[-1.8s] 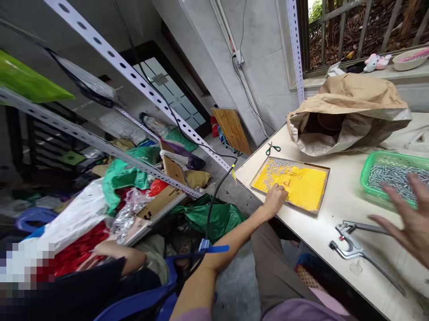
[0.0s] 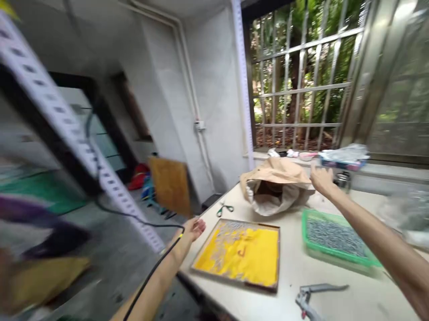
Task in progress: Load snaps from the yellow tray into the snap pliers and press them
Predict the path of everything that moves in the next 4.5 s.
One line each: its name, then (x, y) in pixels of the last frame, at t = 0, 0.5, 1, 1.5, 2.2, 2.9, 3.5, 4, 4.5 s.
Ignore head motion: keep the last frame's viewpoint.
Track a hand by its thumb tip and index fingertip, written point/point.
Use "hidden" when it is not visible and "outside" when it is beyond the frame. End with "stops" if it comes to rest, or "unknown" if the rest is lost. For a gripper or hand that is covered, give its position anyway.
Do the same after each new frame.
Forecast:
silver metal snap pliers: (315, 303) (315, 303) (315, 303) outside outside outside outside outside (331, 319)

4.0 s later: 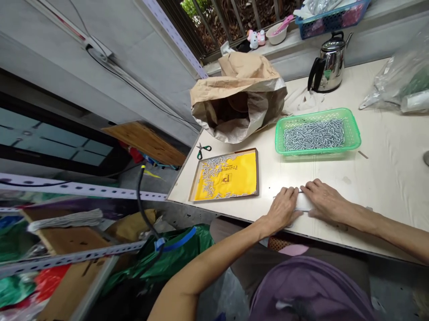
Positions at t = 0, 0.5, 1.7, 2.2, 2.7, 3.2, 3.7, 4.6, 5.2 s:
silver metal snap pliers: (300, 200) (301, 194) (290, 192) (293, 198) stops
left hand: (300, 211)/(301, 191) (300, 201)/(300, 191) (300, 208)/(305, 201) (227, 191)/(228, 195) (224, 189)/(228, 189) (282, 205)/(279, 207) (283, 209)/(282, 211) (286, 212)/(283, 212) (284, 212)/(283, 215)
right hand: (309, 209)/(301, 192) (307, 198)/(303, 189) unknown

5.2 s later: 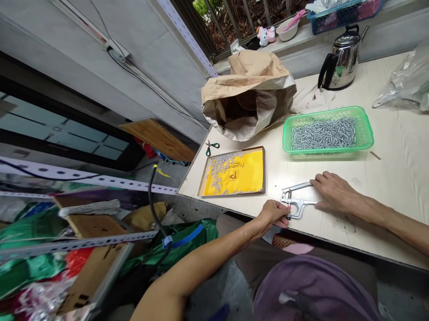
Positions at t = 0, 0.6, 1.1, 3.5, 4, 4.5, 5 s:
silver metal snap pliers: (300, 199) (309, 197) (308, 193) (294, 200) (300, 199) stops
left hand: (289, 211)/(289, 214) (310, 203)/(307, 193) (312, 203)/(311, 190) (257, 180)/(260, 179) (289, 207)/(288, 209) (286, 208)/(286, 211) (288, 211)/(287, 214)
right hand: (316, 202)/(314, 188) (316, 198)/(315, 195) (315, 199)/(312, 182) (313, 200)/(307, 193) (319, 206)/(314, 211) (322, 208)/(314, 212) (312, 209)/(306, 189)

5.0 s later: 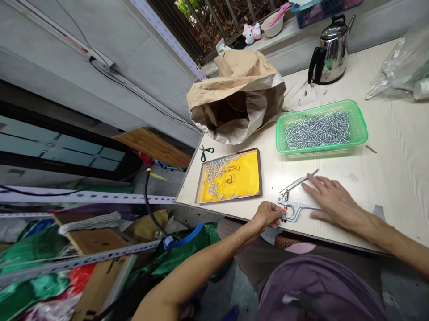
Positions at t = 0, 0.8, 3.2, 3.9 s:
left hand: (286, 212)/(285, 216) (290, 211)/(285, 207) (230, 194)/(232, 194) (230, 191)/(233, 192)
right hand: (309, 209)/(302, 189) (311, 205)/(310, 193) (313, 195)/(304, 191) (310, 204)/(303, 207)

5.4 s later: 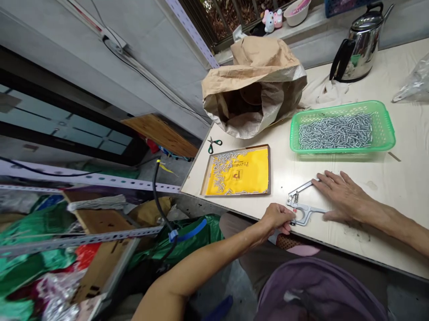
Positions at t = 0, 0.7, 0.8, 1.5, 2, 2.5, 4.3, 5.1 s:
silver metal snap pliers: (307, 205) (308, 208) (307, 208) (315, 207) (316, 210) (307, 200) hidden (309, 202)
left hand: (297, 216)/(295, 219) (300, 220)/(296, 223) (301, 221)/(296, 224) (320, 220)/(320, 195) (321, 217)/(315, 212) (329, 222)/(332, 213) (235, 187)/(235, 191) (297, 212)/(294, 214)
right hand: (321, 211)/(312, 181) (320, 213)/(314, 189) (321, 213)/(315, 192) (326, 214)/(319, 198) (328, 212)/(326, 216) (327, 186)/(328, 186) unknown

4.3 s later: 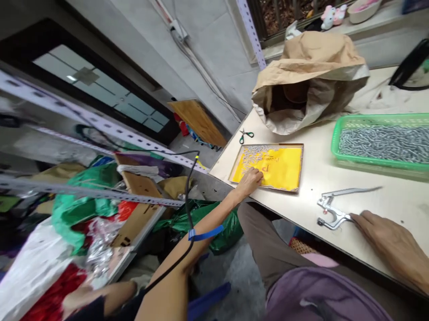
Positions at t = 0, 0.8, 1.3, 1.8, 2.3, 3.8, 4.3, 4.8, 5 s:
left hand: (264, 180)/(264, 183) (328, 218)/(324, 220) (328, 222)/(325, 223) (329, 224)/(325, 225) (346, 224)/(341, 212) (384, 267)/(376, 253) (258, 163)/(259, 164) (255, 162)/(259, 163) (276, 171)/(277, 171)

